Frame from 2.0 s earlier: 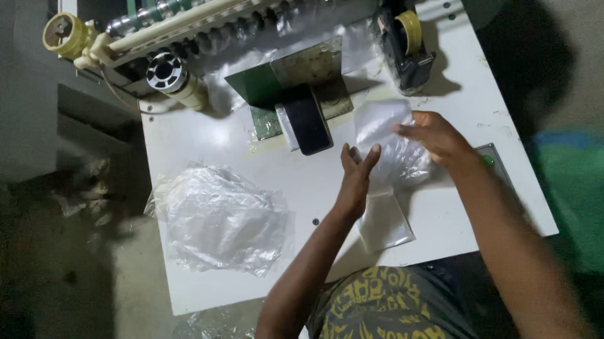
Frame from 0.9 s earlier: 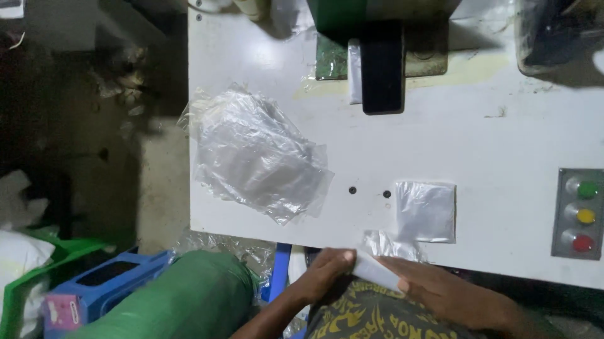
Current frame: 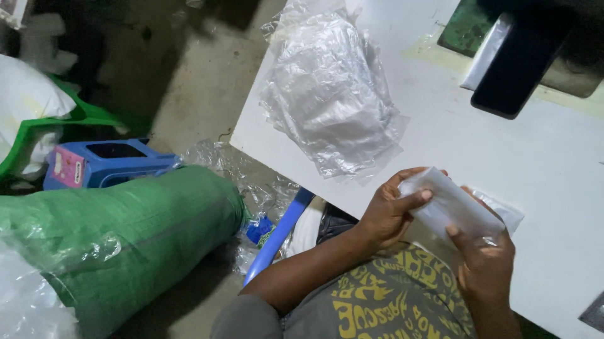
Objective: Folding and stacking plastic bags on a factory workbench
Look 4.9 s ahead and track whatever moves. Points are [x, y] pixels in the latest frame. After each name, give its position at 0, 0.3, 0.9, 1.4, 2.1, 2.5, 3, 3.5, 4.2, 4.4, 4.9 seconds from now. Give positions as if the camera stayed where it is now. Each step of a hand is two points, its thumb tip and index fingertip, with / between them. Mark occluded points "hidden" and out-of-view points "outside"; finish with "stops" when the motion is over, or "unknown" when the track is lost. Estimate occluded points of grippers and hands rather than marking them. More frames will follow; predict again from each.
stack of clear plastic bags: [451, 209] [437, 215] [429, 227] [479, 209] [500, 181] [463, 185] [476, 205] [467, 197] [441, 232] [446, 243] [447, 242]
single clear wrapper bag: hidden [373, 136] [411, 176] [481, 168] [498, 178] [470, 191] [487, 209] [472, 200] [446, 225] [446, 243] [447, 242]
left hand: [431, 196]/[431, 172] [373, 136]/[365, 134] [426, 205]/[436, 202] [460, 198]/[471, 169] [478, 238]/[499, 232] [485, 242]/[509, 221] [462, 212]/[475, 168] [457, 198]/[476, 166] [449, 218]/[450, 209] [449, 223]/[454, 223] [452, 220]/[455, 221]
right hand: [443, 225]/[461, 195] [436, 220]/[434, 205] [436, 238]/[434, 212] [509, 234]/[501, 200] [504, 214]/[502, 203] [483, 208]/[479, 196] [537, 209]/[544, 191] [470, 208]/[507, 177] [458, 221]/[461, 218] [468, 236]/[467, 237] [467, 231]/[459, 232]

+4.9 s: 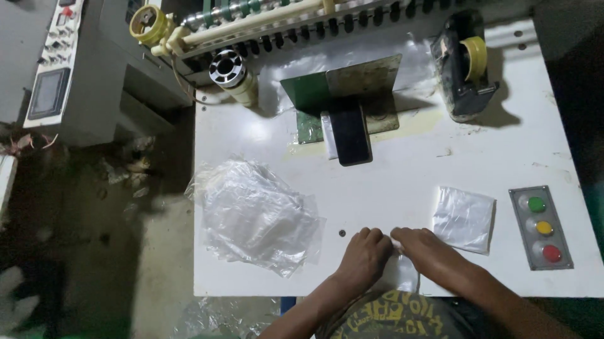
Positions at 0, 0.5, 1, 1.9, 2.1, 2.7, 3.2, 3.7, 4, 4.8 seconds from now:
stack of clear plastic bags: [400, 268] [381, 202] [382, 218] [417, 237] [426, 247] [459, 213] [450, 232] outside hidden hidden
folded packet of plastic bags: [464, 218] [464, 218] [464, 218] [464, 218] [464, 218] [479, 213] [452, 237] outside hidden hidden
single clear wrapper bag: [400, 268] [381, 202] [382, 218] [417, 237] [426, 247] [459, 213] [450, 232] outside hidden hidden
left hand: [386, 249]/[388, 248] [367, 211]/[373, 199] [380, 236]/[392, 225] [417, 241]/[426, 229] [421, 249]/[438, 238] [448, 206]/[419, 176] [437, 204]/[441, 209] [350, 165]/[356, 154] [259, 135]/[263, 137] [271, 87]/[280, 93]
right hand: [406, 251]/[401, 255] [459, 136]/[466, 128] [483, 73]/[476, 78] [429, 244]/[434, 241] [431, 248]/[441, 245] [471, 230]/[500, 226] [465, 249]/[453, 243] outside [455, 141]/[452, 130] [431, 45]/[413, 68]

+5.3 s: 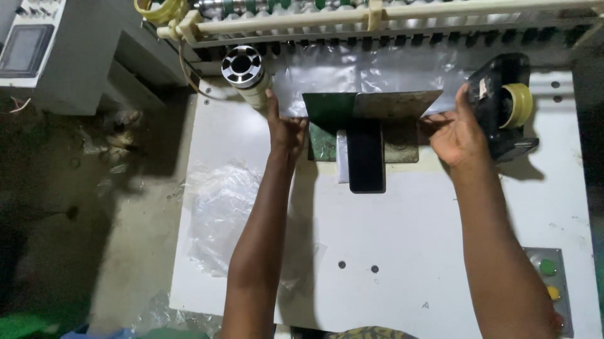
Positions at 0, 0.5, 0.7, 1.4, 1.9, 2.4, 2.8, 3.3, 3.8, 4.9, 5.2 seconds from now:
stack of clear plastic bags: [316, 73] [321, 76] [285, 80] [400, 316] [381, 264] [383, 336] outside [373, 311] [376, 299] [408, 261] [405, 288]
stack of clear plastic bags: [415, 73] [428, 78] [447, 106] [463, 218] stops
single clear wrapper bag: hidden hidden hidden hidden hidden hidden hidden hidden hidden [375, 265] [360, 248]
left hand: [268, 93]/[290, 101] [321, 86]/[309, 94] [297, 91]/[285, 85] [380, 297]/[396, 277] [376, 290]/[360, 288] outside outside [358, 299]/[352, 282] [352, 288]/[350, 261] [346, 282]/[349, 277] [376, 291]/[377, 278]
right hand: [464, 87]/[435, 101] [426, 90]/[433, 91] [454, 107]/[475, 104] [412, 310]/[417, 240] [388, 272]/[400, 269] outside outside [391, 311]/[385, 300] [382, 306]/[384, 271] [408, 270]/[409, 263] [396, 283]/[391, 264]

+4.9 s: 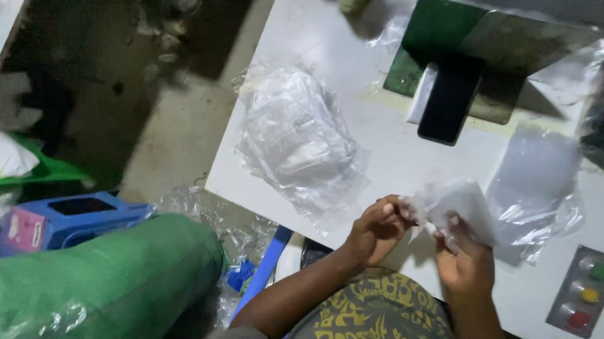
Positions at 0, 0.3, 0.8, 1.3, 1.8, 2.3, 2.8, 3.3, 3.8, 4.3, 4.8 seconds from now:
stack of clear plastic bags: [462, 213] [461, 229] [436, 206] [431, 230] [432, 222] [433, 235] [424, 252] [422, 259] [436, 241] [459, 209] [472, 214]
single clear wrapper bag: [427, 205] [425, 181] [437, 208] [438, 232] [444, 220] [438, 223] [426, 249] [422, 259] [436, 241] [459, 209] [472, 214]
left hand: [396, 209]/[400, 206] [433, 223]/[442, 210] [460, 267]/[485, 268] [438, 246]/[436, 199] [428, 232]/[435, 198] [429, 231]/[431, 192] [434, 236]/[429, 229] [428, 238]/[418, 236] [441, 228]/[445, 224] [434, 221]/[457, 219] [451, 231]/[473, 230]
right hand: [454, 222]/[458, 217] [446, 227]/[451, 207] [456, 237]/[453, 232] [452, 221]/[440, 217] [409, 253]/[427, 219] [447, 232]/[456, 212] [437, 239]/[436, 240] [431, 245]/[426, 245] [454, 229]/[457, 218] outside [586, 180]/[586, 173]

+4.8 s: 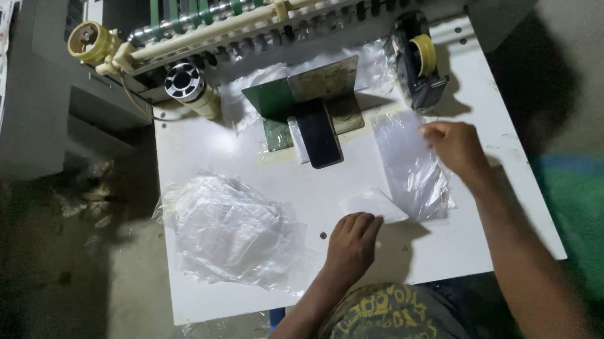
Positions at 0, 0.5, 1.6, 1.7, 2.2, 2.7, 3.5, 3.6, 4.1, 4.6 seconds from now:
stack of clear plastic bags: [376, 206] [404, 225] [403, 235] stops
stack of clear plastic bags: [412, 166] [412, 166] [417, 167] [418, 164] [425, 280] [393, 272] [402, 223] [377, 226] [367, 266] [377, 247]
single clear wrapper bag: [376, 206] [404, 225] [403, 235] stops
left hand: [369, 229]/[380, 218] [388, 233]/[398, 223] [389, 171]/[376, 167] [398, 168]/[374, 164] [395, 264]/[392, 255] [379, 279]/[380, 296] [366, 236]/[338, 208] [359, 229]/[347, 208] [301, 268]/[289, 263] [320, 250]/[322, 252]
right hand: [426, 136]/[426, 130] [402, 230]/[418, 219] [419, 145]/[430, 150] [420, 146]/[420, 140] [438, 279]/[419, 254] [428, 274]/[423, 234] [396, 235]/[397, 226] [388, 237]/[390, 229] [366, 277]/[357, 257] [372, 259]/[359, 233]

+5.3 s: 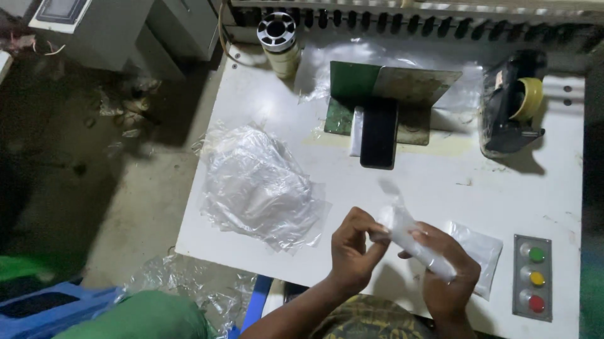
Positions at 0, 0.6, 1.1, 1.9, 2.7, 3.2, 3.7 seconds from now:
stack of clear plastic bags: [417, 245] [378, 230] [387, 238] [386, 246] [393, 271] [394, 213] [409, 214]
single clear wrapper bag: [396, 209] [382, 232] [393, 239] [388, 235] [393, 271] [394, 213] [409, 214]
left hand: [390, 244]/[391, 233] [414, 279]/[433, 275] [387, 256]/[375, 213] [377, 247]/[368, 213] [389, 249]/[393, 231] [377, 227]/[398, 219] [401, 236]/[414, 226]
right hand: [423, 252]/[415, 236] [415, 243]/[420, 237] [416, 224]/[415, 218] [390, 242]/[394, 221] [394, 256]/[392, 243] [539, 106]/[522, 123] [507, 150]/[503, 161]

